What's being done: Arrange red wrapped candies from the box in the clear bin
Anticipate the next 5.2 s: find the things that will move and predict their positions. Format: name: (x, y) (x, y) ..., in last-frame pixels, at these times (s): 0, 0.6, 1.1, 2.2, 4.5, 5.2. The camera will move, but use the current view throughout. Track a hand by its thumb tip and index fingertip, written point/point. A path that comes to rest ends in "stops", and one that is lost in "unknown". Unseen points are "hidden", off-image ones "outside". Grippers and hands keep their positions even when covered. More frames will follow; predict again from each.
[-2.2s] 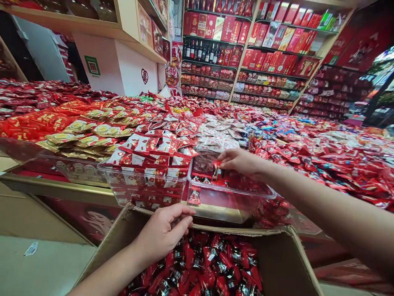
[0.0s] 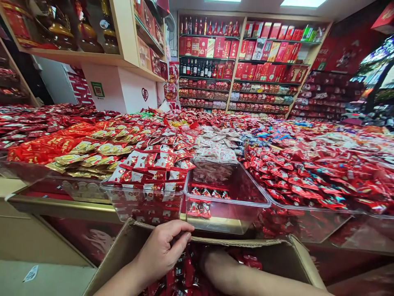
red and black wrapped candy: hidden (203, 253) (207, 252) hidden (217, 213) (217, 213)
left hand: (189, 236)/(194, 232) (202, 269)/(202, 225) (203, 271)/(207, 227) (187, 237)/(195, 234) (211, 271)/(206, 233) (205, 248)/(209, 233)

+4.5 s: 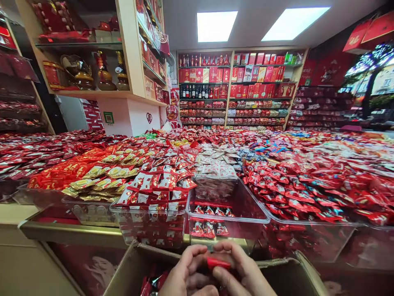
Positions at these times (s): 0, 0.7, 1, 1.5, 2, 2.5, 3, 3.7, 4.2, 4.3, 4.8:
red and black wrapped candy: (218, 264) (220, 257) (219, 268) hidden hidden hidden hidden (233, 233) stops
left hand: (216, 290)/(211, 251) (210, 266)/(214, 252) (209, 280)/(213, 250) (195, 262)/(200, 257) (194, 263)/(201, 260) (195, 261)/(201, 260) (195, 262)/(202, 262) (193, 262)/(200, 261) (195, 267)/(201, 266) (197, 281)/(204, 270) (212, 290)/(214, 265)
right hand: (214, 269)/(211, 252) (224, 257)/(222, 247) (228, 266)/(228, 260) (239, 215)/(234, 216) (237, 224)/(234, 225) (236, 222)/(232, 226) (227, 222)/(220, 225) outside unknown

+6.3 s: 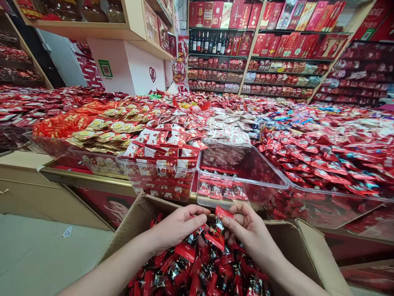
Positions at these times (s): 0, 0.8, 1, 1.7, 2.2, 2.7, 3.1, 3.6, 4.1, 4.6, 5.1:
red and black wrapped candy: (219, 228) (213, 226) (212, 226) (211, 224) (217, 222) (207, 155) (204, 165) (206, 167) hidden hidden hidden
red and black wrapped candy: (190, 240) (190, 241) (188, 242) (190, 245) (181, 232) (181, 232) (180, 231) (179, 232) (182, 231) (202, 224) (204, 222)
left hand: (211, 220)/(213, 217) (212, 227)/(214, 215) (211, 225)/(212, 214) (214, 225)/(214, 216) (203, 209)/(203, 206) (202, 212)/(201, 213) (201, 214)/(201, 215) (200, 215)/(202, 217) (199, 211)/(200, 214) (205, 204)/(209, 204) (209, 221)/(208, 218)
right hand: (223, 216)/(231, 214) (217, 224)/(222, 215) (217, 223)/(221, 212) (212, 249)/(211, 228) (234, 233)/(226, 236) (212, 164)/(213, 163) (207, 174)/(208, 171) (211, 178)/(207, 173) (213, 168)/(213, 165) (203, 237)/(210, 243) (206, 230)/(210, 236)

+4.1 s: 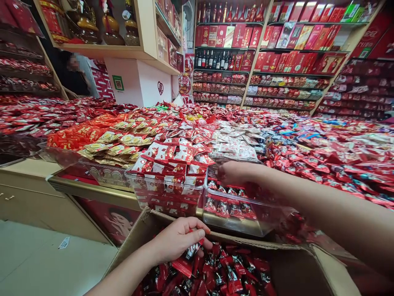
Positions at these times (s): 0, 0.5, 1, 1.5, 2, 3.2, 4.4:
red and black wrapped candy: (190, 254) (212, 247) (213, 245) (220, 255) (220, 251) (219, 253) (213, 171)
left hand: (209, 231)/(208, 235) (215, 226)/(219, 224) (219, 244)/(217, 239) (223, 259)/(218, 251) (222, 251)/(223, 251) (222, 250)/(224, 274) (208, 238)/(208, 238)
right hand: (221, 183)/(220, 179) (213, 263)/(220, 269) (216, 254)/(220, 261) (221, 256)/(221, 257) (222, 251)/(220, 250) (227, 254)/(222, 244) (221, 177)/(221, 175)

